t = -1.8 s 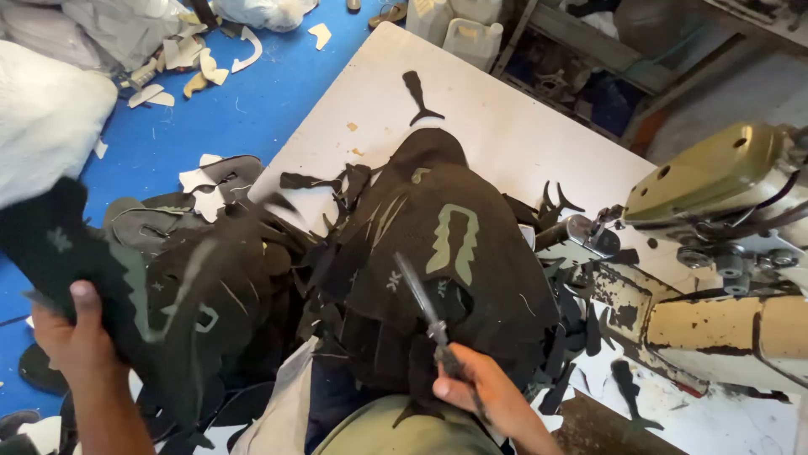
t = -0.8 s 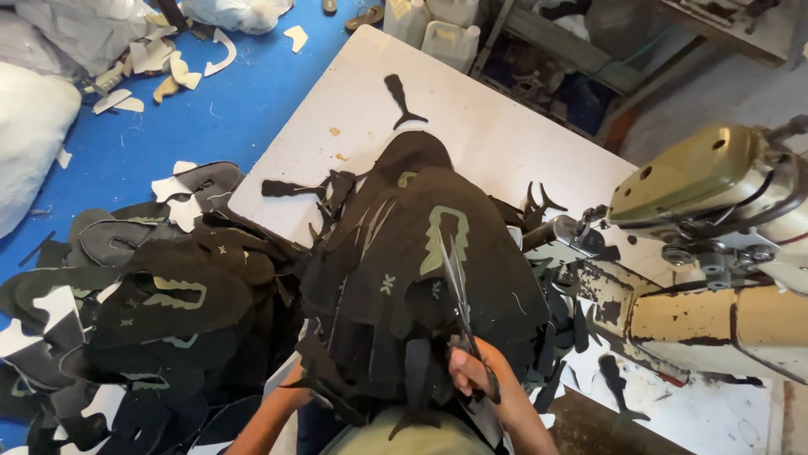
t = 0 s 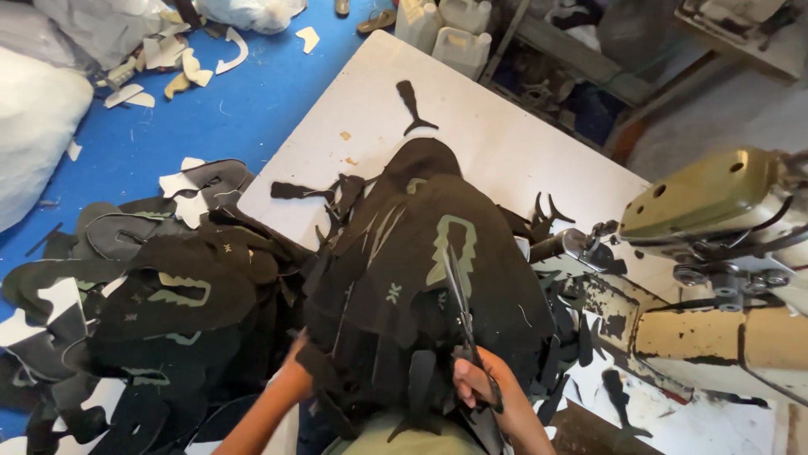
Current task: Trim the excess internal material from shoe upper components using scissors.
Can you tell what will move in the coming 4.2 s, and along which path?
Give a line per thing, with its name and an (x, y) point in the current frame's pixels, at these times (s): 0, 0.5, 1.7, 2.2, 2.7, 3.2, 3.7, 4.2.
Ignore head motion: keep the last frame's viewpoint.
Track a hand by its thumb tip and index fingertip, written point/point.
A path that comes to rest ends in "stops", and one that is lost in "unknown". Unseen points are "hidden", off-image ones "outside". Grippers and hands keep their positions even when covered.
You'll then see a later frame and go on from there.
metal scissors: (465, 324) (492, 329) (493, 406) (487, 381) (482, 360) (478, 341) (472, 352) (463, 357)
black shoe upper with green trim: (451, 249) (451, 249) (410, 227) (404, 241) (406, 242) (432, 261) (435, 256) (438, 262)
left hand: (331, 360)/(324, 347) (356, 257)/(313, 221) (407, 285)/(405, 255) (425, 311)/(424, 303) (422, 307)/(424, 288) (433, 326)/(431, 308) (410, 296)/(402, 264) (403, 291)/(400, 259)
right hand: (460, 359)/(462, 376) (480, 360)/(478, 384) (452, 432)/(451, 432) unknown

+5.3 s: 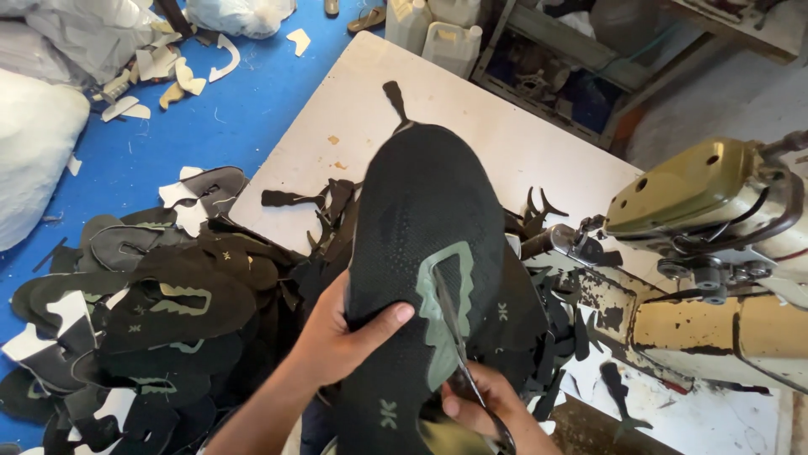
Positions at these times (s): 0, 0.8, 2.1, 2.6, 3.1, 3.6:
metal scissors: (458, 350) (470, 346) (461, 350) (458, 347) (456, 345) (461, 298)
black shoe upper with green trim: (442, 288) (454, 301) (444, 307) (452, 326) (449, 322) (449, 293)
left hand: (402, 311)/(402, 277) (415, 318)/(415, 280) (405, 301)/(406, 264) (417, 313)/(416, 283) (414, 306)/(412, 275) (416, 299)/(406, 254)
right hand: (446, 402)/(453, 400) (454, 405)/(438, 350) (452, 405)/(443, 398) (462, 413)/(440, 344) (465, 418)/(448, 327) (451, 366)/(430, 327)

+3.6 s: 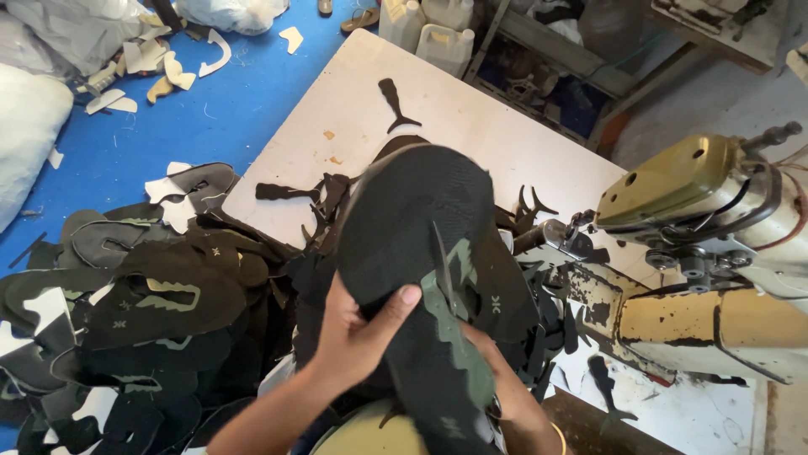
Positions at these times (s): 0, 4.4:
black shoe upper with green trim: (442, 284) (453, 316)
left hand: (410, 291)/(400, 247) (417, 318)/(414, 288)

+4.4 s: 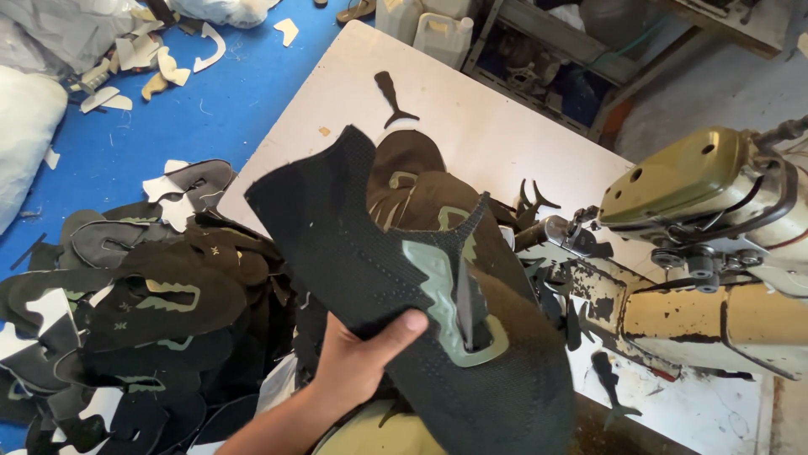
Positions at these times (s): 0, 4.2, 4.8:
black shoe upper with green trim: (452, 316) (406, 366) (413, 356)
left hand: (415, 318)/(412, 287) (373, 307)/(377, 302) (377, 298)/(372, 297)

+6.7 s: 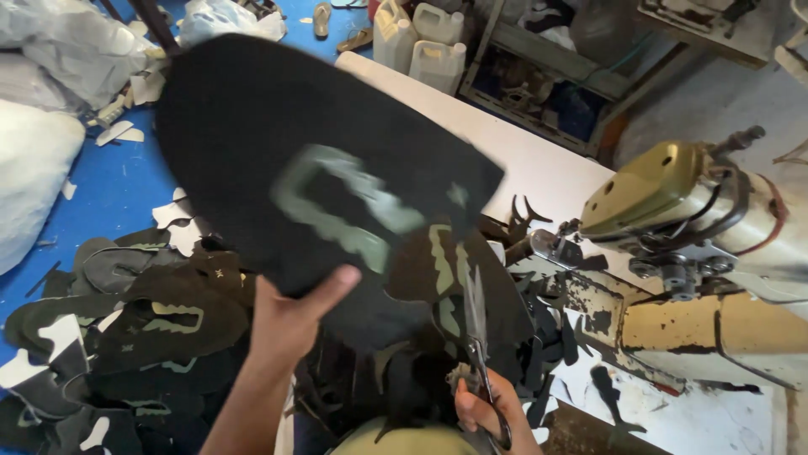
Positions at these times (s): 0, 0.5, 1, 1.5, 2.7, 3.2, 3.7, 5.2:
metal scissors: (476, 346) (429, 325) (435, 312) hidden (446, 365) (442, 363) (441, 365) (445, 370)
black shoe upper with green trim: (338, 202) (345, 241) (358, 242) (359, 248) (395, 267) (399, 278) (409, 302) (408, 314)
left hand: (354, 280)/(343, 255) (379, 317)/(374, 289) (390, 316)/(387, 297) (394, 323)/(394, 303) (379, 329)/(381, 311) (371, 311)/(371, 277) (382, 328)/(389, 287) (390, 323)/(390, 288)
right hand: (465, 387)/(465, 391) (426, 411)/(419, 365) (432, 402)/(425, 352) unknown

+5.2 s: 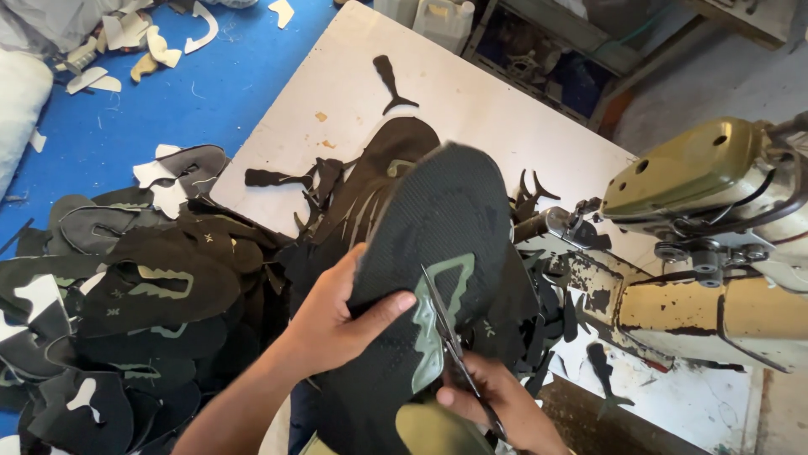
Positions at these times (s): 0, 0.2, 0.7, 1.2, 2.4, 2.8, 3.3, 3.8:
metal scissors: (452, 346) (459, 346) (460, 303) (458, 341) (463, 296) (456, 301) (467, 295) (439, 313)
black shoe upper with green trim: (442, 293) (454, 309) (458, 280) (451, 311) (460, 276) (460, 286) (474, 286) (454, 303)
left hand: (408, 300)/(407, 263) (421, 314)/(426, 269) (417, 305)/(411, 266) (421, 303)/(421, 267) (401, 269)/(404, 202) (400, 303)/(399, 278) (424, 344)/(420, 303) (378, 300)/(372, 225)
right hand: (444, 396)/(453, 392) (448, 401)/(437, 366) (452, 384)/(437, 344) (452, 398)/(437, 345) (492, 354)/(445, 294) (471, 350)/(447, 301) (435, 363)/(411, 332) (438, 384)/(439, 359)

